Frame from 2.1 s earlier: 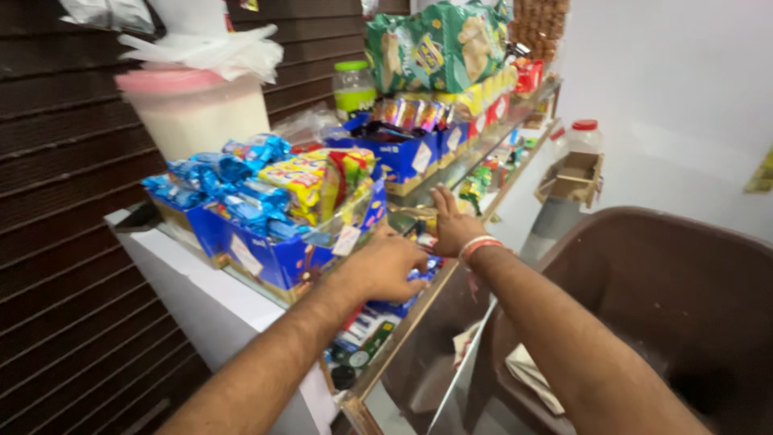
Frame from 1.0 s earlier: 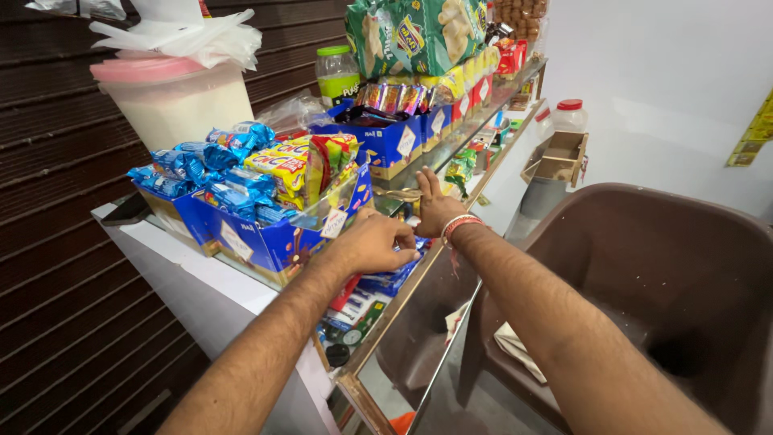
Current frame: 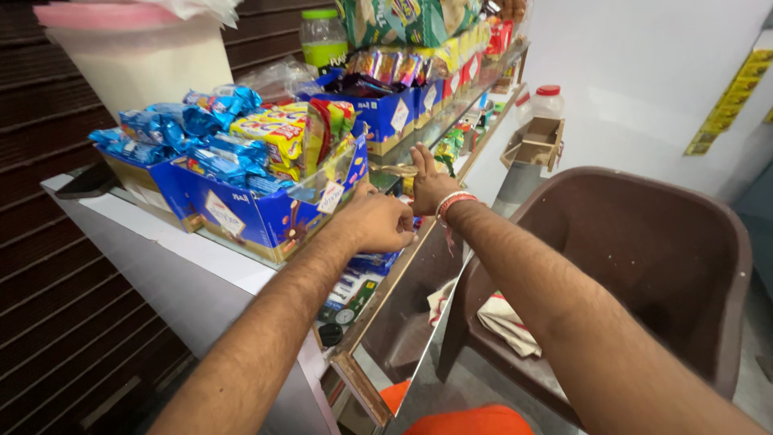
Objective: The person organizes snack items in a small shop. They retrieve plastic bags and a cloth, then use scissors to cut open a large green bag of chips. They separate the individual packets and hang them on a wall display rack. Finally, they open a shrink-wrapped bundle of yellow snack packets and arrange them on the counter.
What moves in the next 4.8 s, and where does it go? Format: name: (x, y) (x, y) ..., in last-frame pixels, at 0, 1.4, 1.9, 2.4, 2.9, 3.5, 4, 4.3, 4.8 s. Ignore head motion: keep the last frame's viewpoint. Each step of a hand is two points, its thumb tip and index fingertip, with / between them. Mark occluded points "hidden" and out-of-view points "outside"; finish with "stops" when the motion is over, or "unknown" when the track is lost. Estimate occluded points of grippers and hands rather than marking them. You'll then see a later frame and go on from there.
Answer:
left hand: (408, 242)/(403, 236) (403, 249)/(394, 241) (402, 252)/(394, 242) (406, 249)/(398, 239) (408, 247)/(400, 243) (400, 253)/(393, 252) (457, 157)/(455, 147) (338, 71)/(326, 45) (292, 121)/(293, 92)
right hand: (404, 208)/(415, 150) (409, 210)/(424, 175) (405, 213)/(423, 170) (407, 205)/(416, 154) (414, 191)/(410, 152) (429, 192)/(408, 158) (428, 192)/(407, 169) (407, 158)/(399, 143) (402, 100)/(406, 81)

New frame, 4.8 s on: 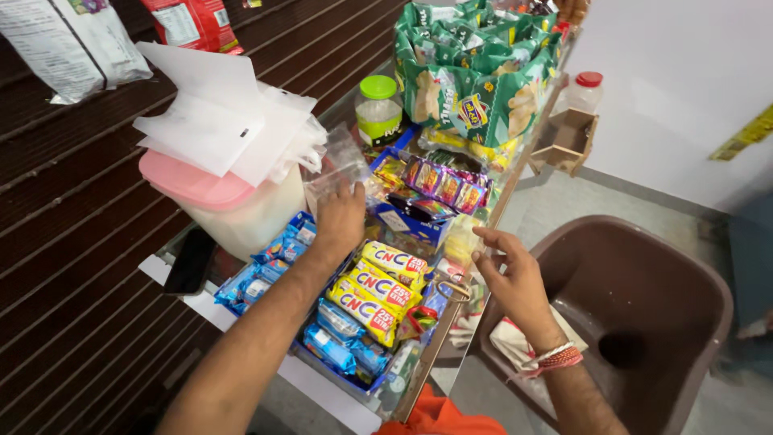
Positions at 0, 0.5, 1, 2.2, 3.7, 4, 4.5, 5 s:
clear plastic bag: (338, 167) (340, 126) (338, 118) (397, 101) (250, 85) (257, 101) (380, 118) (428, 133)
stack of white plastic bags: (232, 118) (232, 118) (232, 118) (241, 108) (269, 138) (286, 144) (399, 172) (431, 178)
left hand: (355, 215)/(355, 187) (354, 183)/(361, 159) (343, 183)/(350, 164) (306, 163)/(255, 107) (271, 190)/(248, 146) (249, 178)/(244, 151) (340, 209)/(356, 173) (383, 211)/(413, 184)
right hand: (477, 257)/(478, 232) (441, 228)/(441, 202) (375, 190)/(364, 192) (440, 135)/(443, 121) (285, 140)/(324, 118) (329, 115)/(361, 115) (483, 114)/(396, 129) (471, 180)/(459, 173)

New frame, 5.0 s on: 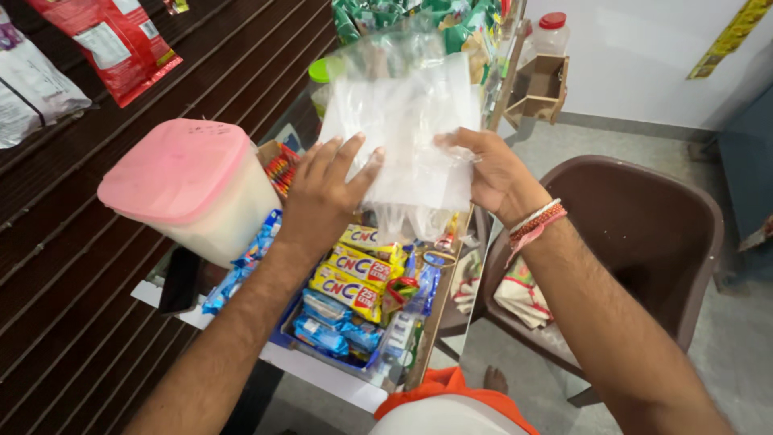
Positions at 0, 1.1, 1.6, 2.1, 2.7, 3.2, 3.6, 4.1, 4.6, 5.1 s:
clear plastic bag: (396, 97) (430, 125) (331, 147) (284, 155) (381, 132) (531, 132) (701, 136) outside outside outside
stack of white plastic bags: (401, 143) (444, 157) (364, 174) (331, 172) (426, 175) (582, 190) (763, 185) outside outside outside
red, green and yellow snack packet: (401, 292) (401, 292) (401, 292) (400, 276) (527, 206) (649, 255) hidden hidden hidden hidden
left hand: (356, 184)/(382, 151) (409, 175)/(399, 159) (334, 185)/(331, 166) (299, 187)/(300, 166) (380, 195)/(394, 176) (528, 206)/(532, 186) (672, 193)/(674, 185) outside outside outside
right hand: (444, 139)/(432, 134) (480, 123)/(456, 131) (413, 285)/(390, 245) (402, 287)/(393, 270) (556, 214)/(544, 214) (663, 254)/(653, 237) outside outside outside outside

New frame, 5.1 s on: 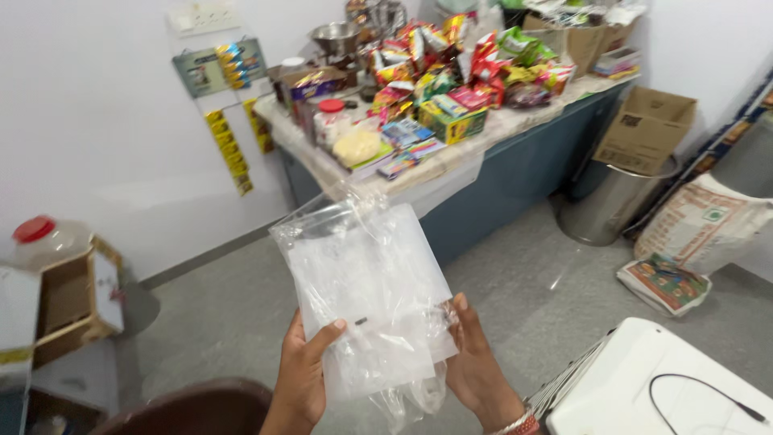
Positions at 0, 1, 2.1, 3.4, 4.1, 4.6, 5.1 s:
clear plastic bag: (356, 272) (472, 125) (525, 56) (481, 50) (499, 55) stops
stack of white plastic bags: (372, 304) (479, 143) (535, 64) (491, 66) (505, 64) stops
left hand: (339, 323)/(334, 299) (460, 138)/(452, 132) (522, 66)/(514, 65) (485, 68)/(472, 46) (498, 51)/(494, 46) (521, 62)/(510, 57) (511, 58)/(506, 52)
right hand: (463, 301)/(430, 301) (532, 136)/(513, 156) (573, 55)/(561, 66) (545, 67)/(537, 73) (536, 80)/(534, 79) (538, 88)/(536, 83) (535, 76)/(533, 73)

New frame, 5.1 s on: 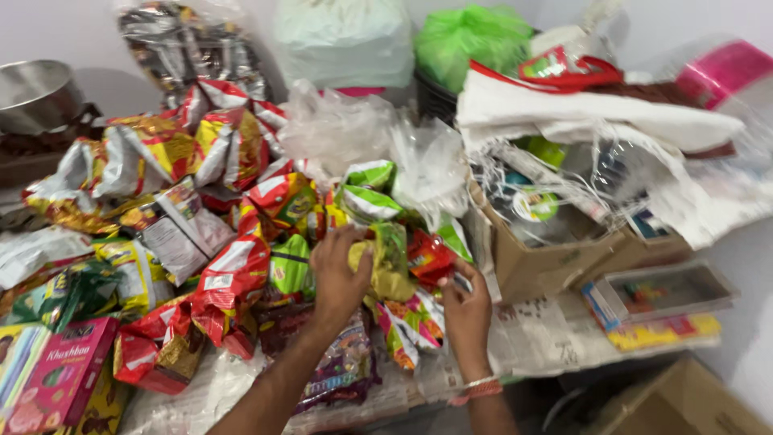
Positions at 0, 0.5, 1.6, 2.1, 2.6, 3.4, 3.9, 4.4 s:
left hand: (368, 252)/(362, 233) (284, 326)/(268, 297) outside outside outside outside outside outside
right hand: (445, 281)/(457, 262) (312, 318)/(318, 287) outside outside outside outside outside outside

